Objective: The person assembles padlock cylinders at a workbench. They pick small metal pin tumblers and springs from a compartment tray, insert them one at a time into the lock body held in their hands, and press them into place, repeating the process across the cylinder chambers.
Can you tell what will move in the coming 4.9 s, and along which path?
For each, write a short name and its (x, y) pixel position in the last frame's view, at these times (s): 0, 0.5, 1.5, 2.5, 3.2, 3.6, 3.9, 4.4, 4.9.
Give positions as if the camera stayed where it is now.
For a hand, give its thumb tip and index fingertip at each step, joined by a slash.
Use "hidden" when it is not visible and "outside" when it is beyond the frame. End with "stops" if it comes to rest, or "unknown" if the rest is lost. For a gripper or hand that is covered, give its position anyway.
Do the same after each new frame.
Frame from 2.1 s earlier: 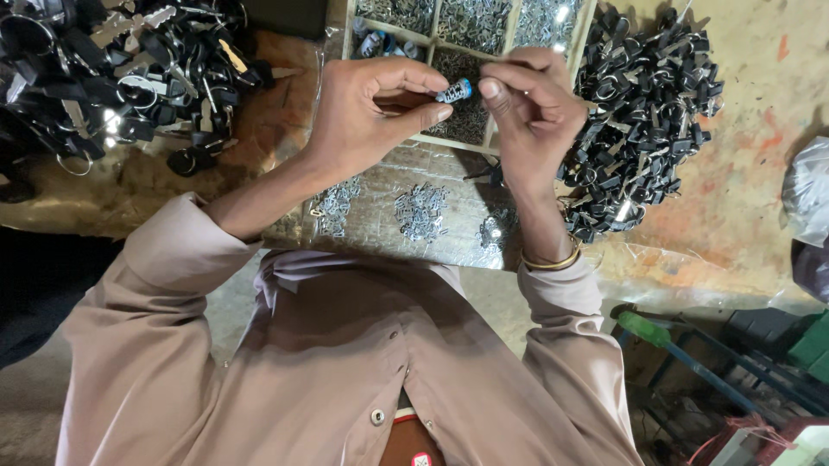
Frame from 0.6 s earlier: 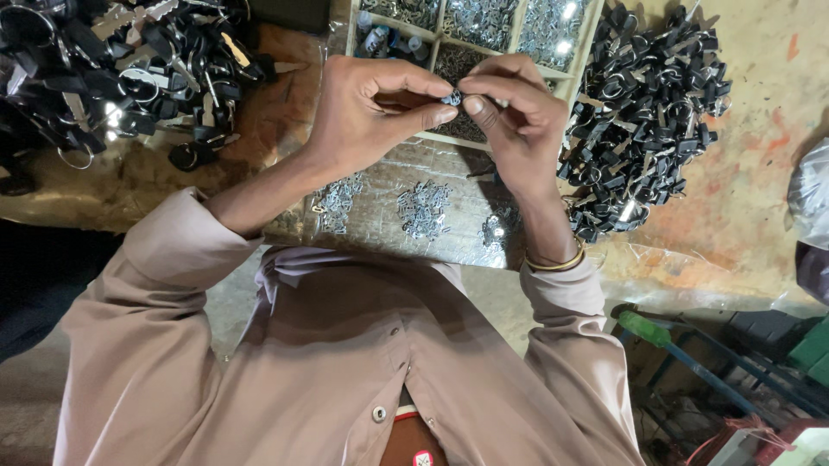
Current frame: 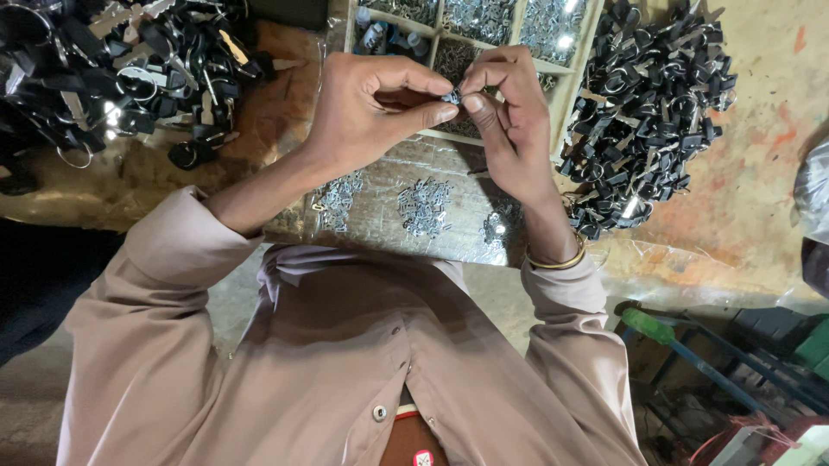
right hand: (466, 95)/(469, 90) (473, 99)/(482, 86) (457, 100)/(456, 85) (475, 90)/(475, 75) (489, 76)/(494, 70) (480, 87)/(473, 80) (473, 90)/(468, 84) (482, 91)/(474, 68) (508, 181)/(514, 165)

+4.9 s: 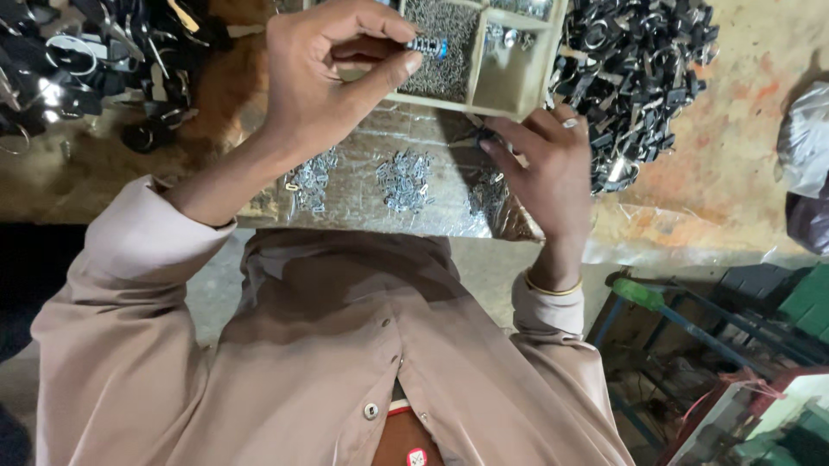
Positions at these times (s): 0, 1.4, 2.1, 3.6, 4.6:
small metal lock cylinder with blue end: (429, 47) (379, 224) (381, 225) (375, 225) (333, 225)
left hand: (412, 56)/(408, 34) (370, 239)/(365, 223) (371, 240)/(367, 225) (367, 241)/(362, 225) (327, 243)/(318, 229)
right hand: (490, 146)/(495, 129) (411, 232)/(405, 220) (393, 233)/(405, 212) (386, 236)/(404, 221) (368, 249)/(365, 238)

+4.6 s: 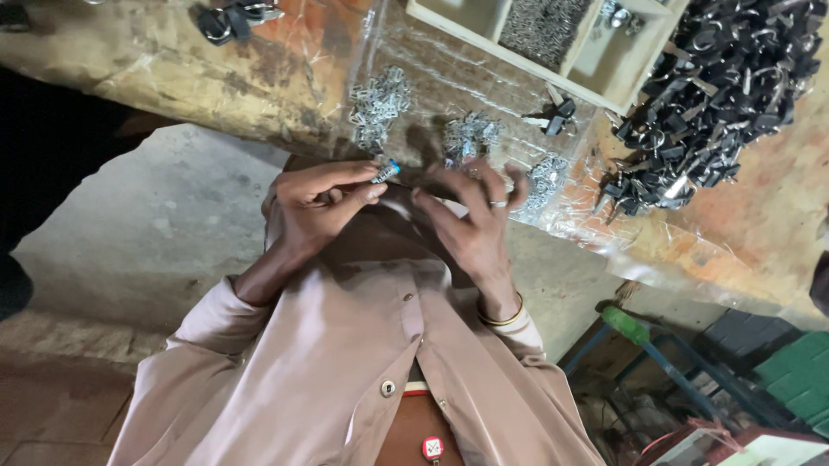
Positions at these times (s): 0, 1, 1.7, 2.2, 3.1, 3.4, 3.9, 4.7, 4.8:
small metal lock cylinder with blue end: (386, 172) (422, 186) (416, 178) (430, 184) (440, 186) (450, 209) (430, 190) (434, 186) (435, 186)
left hand: (375, 190)/(371, 172) (408, 201)/(408, 183) (404, 194)/(402, 176) (416, 198)/(416, 180) (425, 200)/(427, 182) (431, 217)/(435, 207) (416, 203)/(416, 185) (419, 200)/(421, 181) (421, 201)/(422, 181)
right hand: (417, 204)/(420, 192) (437, 202)/(447, 183) (449, 209)/(456, 202) (476, 197)/(490, 181) (444, 201)/(462, 194) (467, 220)/(473, 206) (477, 217)/(496, 203) (464, 200)/(470, 189) (455, 199)/(460, 188)

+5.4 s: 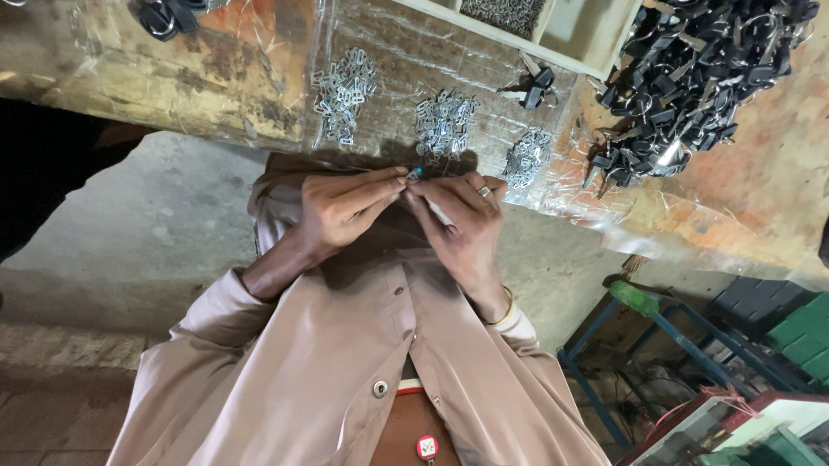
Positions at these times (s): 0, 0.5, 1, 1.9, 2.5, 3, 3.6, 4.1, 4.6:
small metal lock cylinder with blue end: (413, 175) (405, 171) (406, 171) (419, 190) (414, 174) hidden hidden hidden hidden
black-headed keys on a ring: (535, 84) (535, 84) (535, 84) (543, 89) (468, 179) (621, 59) outside hidden hidden
left hand: (395, 189)/(399, 177) (391, 187)/(390, 166) (394, 187)/(392, 166) (407, 192)/(413, 177) (403, 180)/(410, 166) (400, 200)/(393, 157) (386, 137)/(389, 105) outside outside
right hand: (414, 198)/(419, 183) (432, 196)/(438, 192) (414, 186)/(432, 170) (527, 111)/(550, 86) (451, 188)/(459, 167) (577, 123)/(540, 107) outside (629, 128)/(650, 115) (644, 108)/(669, 118)

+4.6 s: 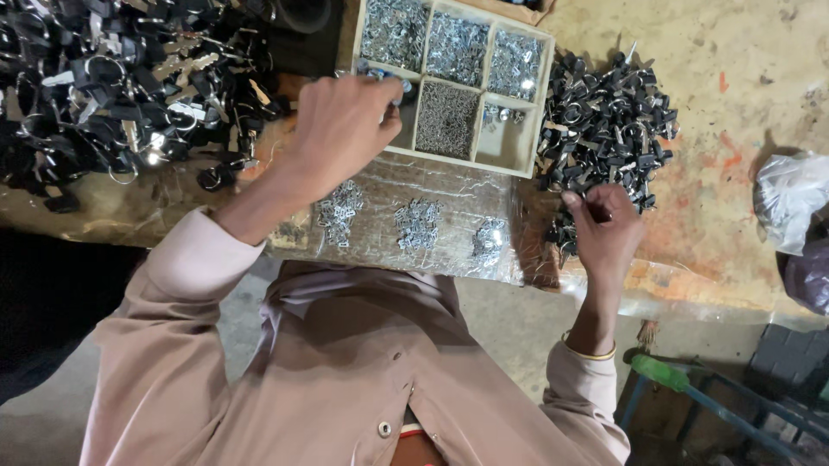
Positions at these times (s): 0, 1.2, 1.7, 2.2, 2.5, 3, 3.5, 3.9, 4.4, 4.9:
small metal lock cylinder with blue end: (390, 109) (437, 115) (427, 115) (438, 112) (438, 108) (438, 108) (438, 113) (434, 118) stops
black-headed keys on a ring: (589, 207) (483, 192) stops
left hand: (393, 114)/(392, 99) (440, 125)/(444, 103) (444, 120)/(451, 97) (441, 118)/(447, 98) (431, 121)/(437, 98) (430, 121)/(433, 96) (433, 126)/(433, 102) stops
right hand: (567, 193)/(587, 198) (518, 37)/(530, 31) unknown

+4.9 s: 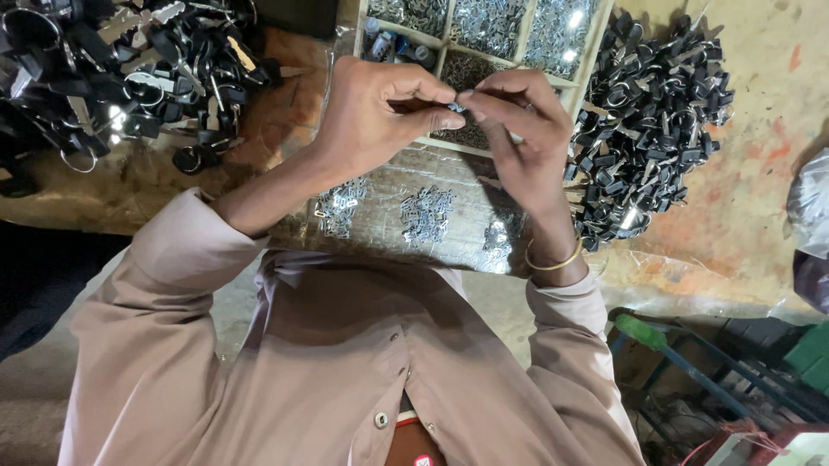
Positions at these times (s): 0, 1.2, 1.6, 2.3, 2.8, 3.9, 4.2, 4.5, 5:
right hand: (478, 106)/(471, 91) (497, 100)/(510, 92) (468, 111)/(465, 98) (470, 113)/(473, 100) (471, 101)/(473, 92) (481, 97)/(486, 94) (473, 99)/(479, 96) (482, 97)/(484, 82) (484, 107)/(485, 93)

